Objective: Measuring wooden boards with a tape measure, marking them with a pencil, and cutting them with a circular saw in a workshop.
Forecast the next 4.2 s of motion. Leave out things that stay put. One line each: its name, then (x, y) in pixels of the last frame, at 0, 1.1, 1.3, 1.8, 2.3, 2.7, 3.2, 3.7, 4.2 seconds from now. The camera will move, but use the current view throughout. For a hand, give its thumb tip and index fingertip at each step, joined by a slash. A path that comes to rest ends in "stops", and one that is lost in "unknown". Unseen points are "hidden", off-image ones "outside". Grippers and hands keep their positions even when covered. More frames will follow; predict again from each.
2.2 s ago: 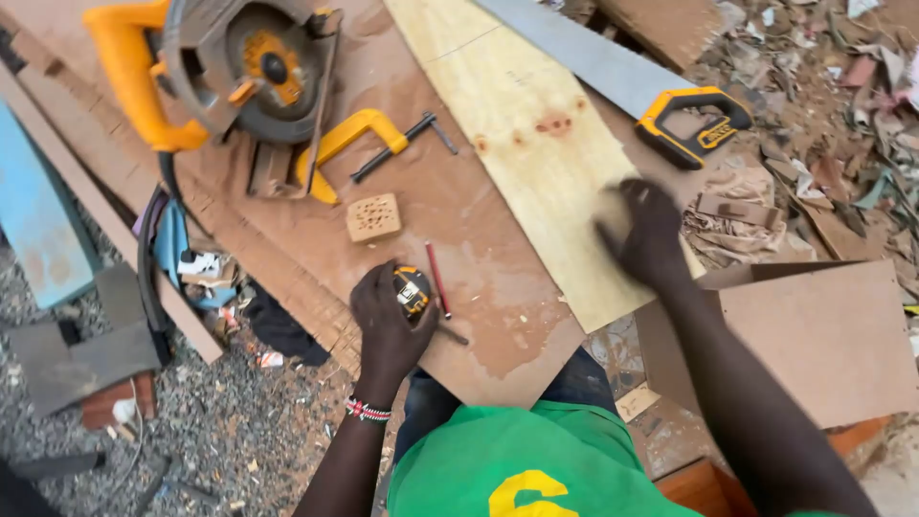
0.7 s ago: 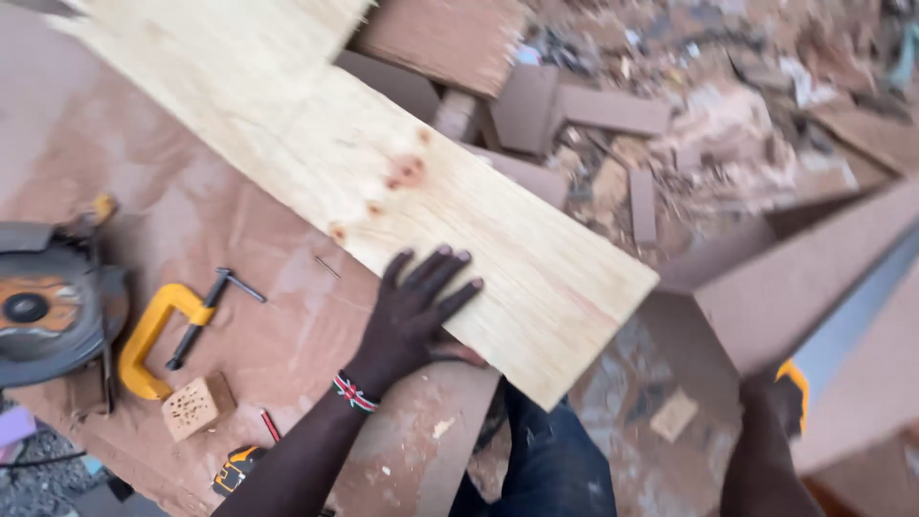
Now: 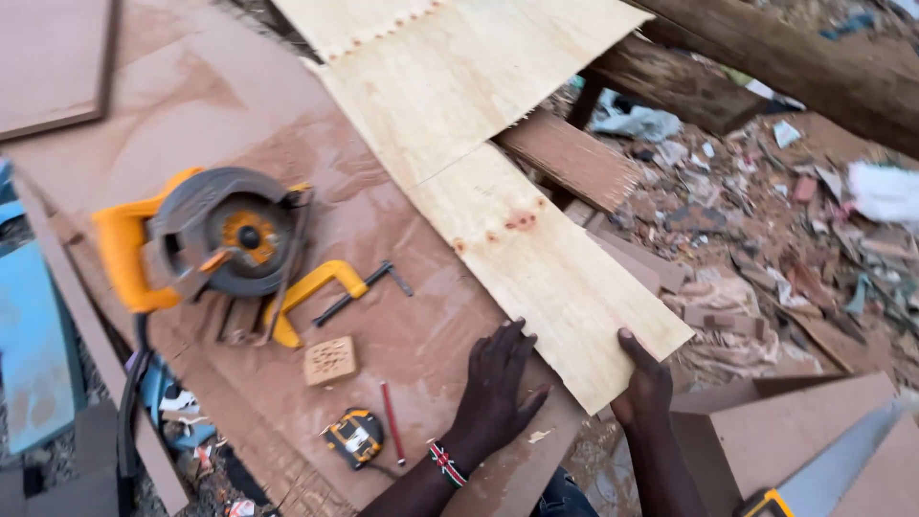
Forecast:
pale L-shaped plywood sheet: (467, 180) (420, 211) stops
yellow and black tape measure: (356, 437) (315, 441) (296, 471) (446, 497) outside outside outside outside outside
red pencil: (392, 422) (391, 400) (399, 400) (459, 442) (553, 477) outside hidden hidden hidden
large brown MDF board: (309, 215) (309, 215) (309, 215) (309, 215) (410, 333) (376, 327) (329, 304) (275, 353) (292, 359)
left hand: (548, 386)/(534, 338) (340, 446)/(305, 398) (294, 471)/(303, 420) outside/(401, 480) (429, 514)/(432, 505) (428, 514)/(442, 502) outside outside outside
right hand: (621, 333)/(628, 306) (380, 418)/(409, 411) (389, 411)/(413, 407) (441, 464)/(427, 444) (537, 508)/(516, 475) outside outside outside outside

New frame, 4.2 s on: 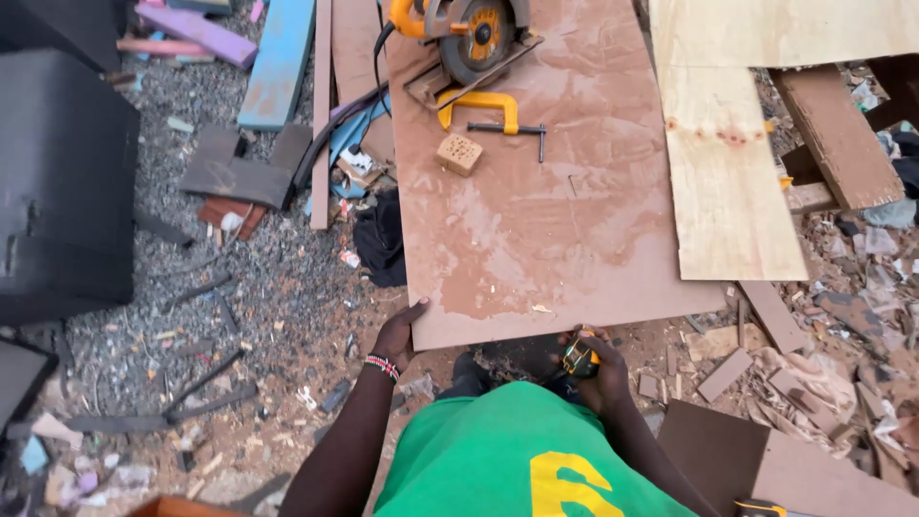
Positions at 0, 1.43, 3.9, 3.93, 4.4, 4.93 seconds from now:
yellow and black tape measure: (580, 358) (673, 355) (580, 223) stops
large brown MDF board: (538, 151) (549, 200) (515, 49) stops
orange and grey circular saw: (467, 36) (467, 36) (586, 55) stops
yellow C-clamp: (485, 113) (485, 113) (485, 113) (485, 113) (503, 105) (605, 97)
small wooden block with holes: (458, 154) (458, 154) (458, 154) (458, 154) (485, 132) (599, 121)
left hand: (430, 299)/(430, 302) (413, 307)/(399, 320) unknown
right hand: (583, 334)/(577, 330) (654, 363)/(668, 338) (559, 214)/(580, 207) stops

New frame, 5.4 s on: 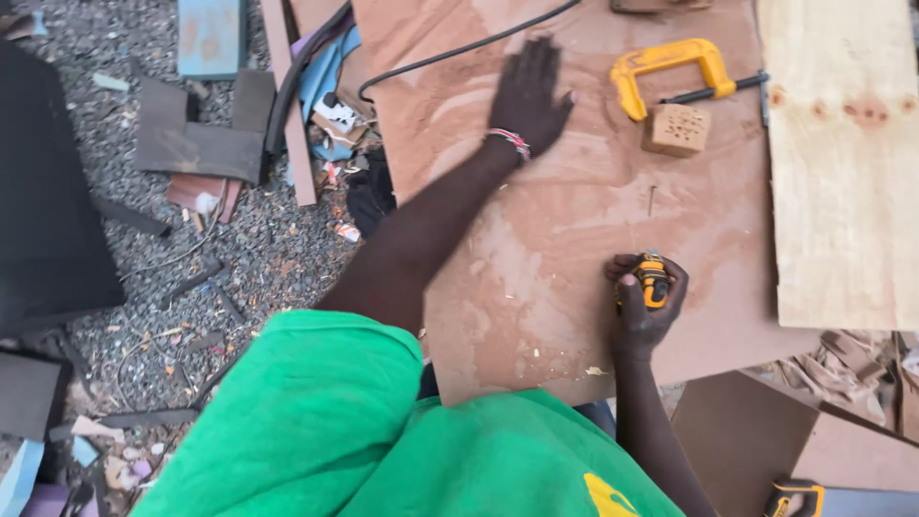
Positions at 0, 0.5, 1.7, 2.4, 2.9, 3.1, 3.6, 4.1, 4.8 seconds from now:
yellow and black tape measure: (652, 281) (646, 270) (655, 270) (724, 449) (615, 479) (614, 512) (562, 506) outside (679, 513)
red pencil: hidden hidden hidden hidden hidden hidden (565, 499) outside (700, 516)
left hand: (569, 87)/(547, 40) (323, 50)/(336, 73) (467, 200)/(431, 168) (233, 313)/(208, 305) (572, 340)/(564, 297) (408, 315)/(392, 290) (345, 357)/(316, 322) (508, 447)/(505, 431) (671, 483)/(659, 455)
right hand: (631, 275)/(654, 262) (627, 267)/(649, 252) (642, 265)/(659, 261) (702, 444)/(726, 433) (594, 487)/(609, 460) (588, 512)/(609, 484) (534, 512)/(565, 479) outside/(554, 506) outside/(696, 499)

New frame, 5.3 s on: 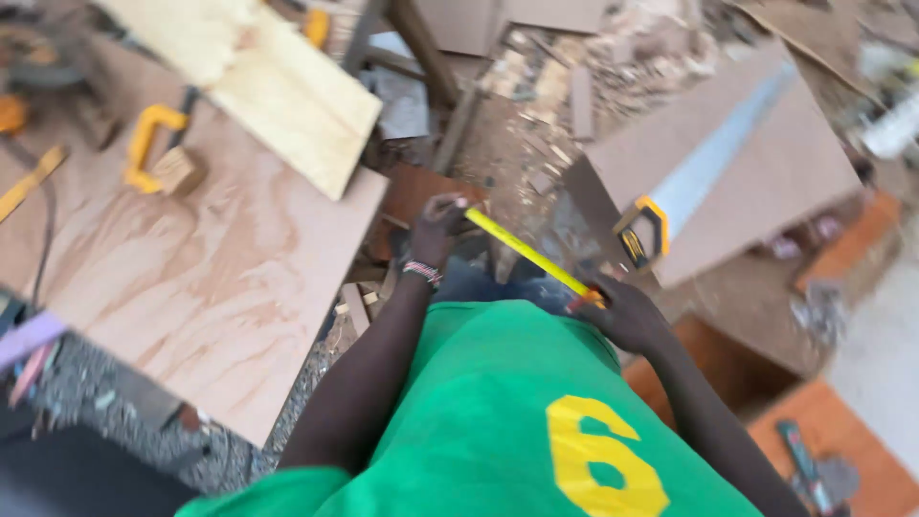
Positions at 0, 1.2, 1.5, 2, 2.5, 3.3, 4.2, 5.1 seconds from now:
pale L-shaped plywood sheet: (244, 57) (244, 57) (240, 59) (249, 80) (296, 143) hidden hidden hidden
yellow and black tape measure: (595, 296) hidden hidden (655, 132) (621, 131) (608, 173) (584, 184) (609, 179)
red pencil: hidden hidden hidden (646, 101) (625, 128) (603, 155) (580, 134) (616, 118)
left hand: (464, 199)/(459, 195) (327, 12)/(324, 4) (322, 48)/(277, 35) (321, 44)/(278, 38) (316, 70)/(271, 55) (581, 167)/(582, 173) (584, 177)/(593, 182) (576, 179)/(583, 181)

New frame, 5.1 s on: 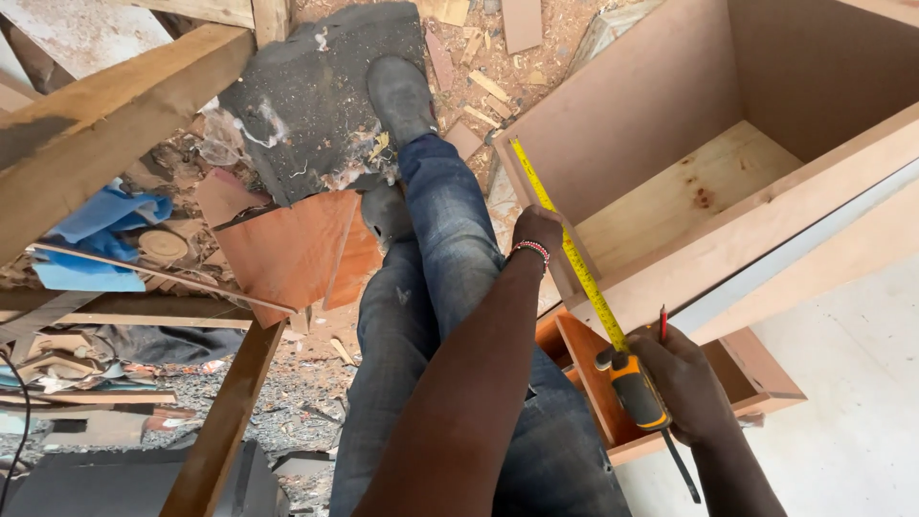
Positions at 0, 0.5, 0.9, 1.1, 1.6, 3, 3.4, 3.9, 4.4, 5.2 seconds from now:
yellow and black tape measure: (635, 389) (630, 372) (626, 371) (629, 370) (631, 388) outside outside outside outside outside
red pencil: (663, 325) (653, 308) (649, 305) (649, 303) (658, 328) outside outside outside outside outside
left hand: (551, 224)/(561, 219) (547, 214)/(547, 215) (544, 212)/(548, 210) (545, 211)/(546, 211) (535, 196)/(537, 197) outside outside outside outside outside
right hand: (630, 339)/(622, 356) (622, 341)/(612, 346) (621, 319)/(618, 327) (616, 319)/(613, 325) (617, 349)/(614, 355) outside outside outside outside outside

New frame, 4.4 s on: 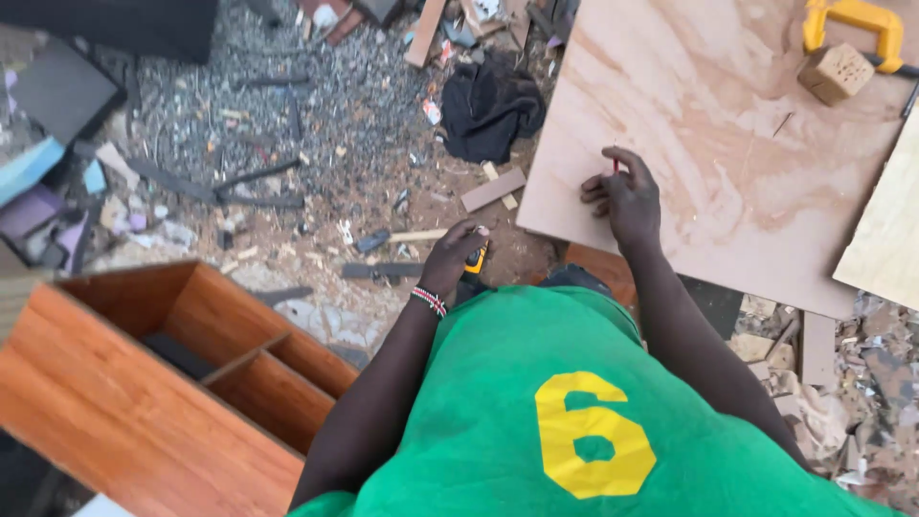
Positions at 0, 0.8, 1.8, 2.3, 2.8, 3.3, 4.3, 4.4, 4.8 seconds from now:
yellow and black tape measure: (475, 254) (511, 219) (516, 212) (512, 212) (517, 236) (632, 229) (719, 264) (720, 262) (717, 276)
red pencil: (616, 167) (628, 167) (625, 164) (619, 172) (641, 176) (664, 223) (744, 258) (748, 248) (648, 235)
left hand: (489, 227)/(490, 222) (532, 214)/(536, 206) (530, 212)/(537, 206) (529, 209)/(535, 202) (534, 201)/(534, 197) (491, 204)/(490, 204) (670, 301)/(697, 254) (668, 304)/(695, 254) (655, 328)/(668, 285)
right hand: (608, 169)/(607, 147) (628, 153)/(607, 146) (623, 147)/(602, 150) (597, 162)/(593, 160) (613, 161)/(598, 157) (634, 242)/(640, 218) (720, 282)/(725, 251) (712, 269)/(719, 242) (626, 232)/(618, 223)

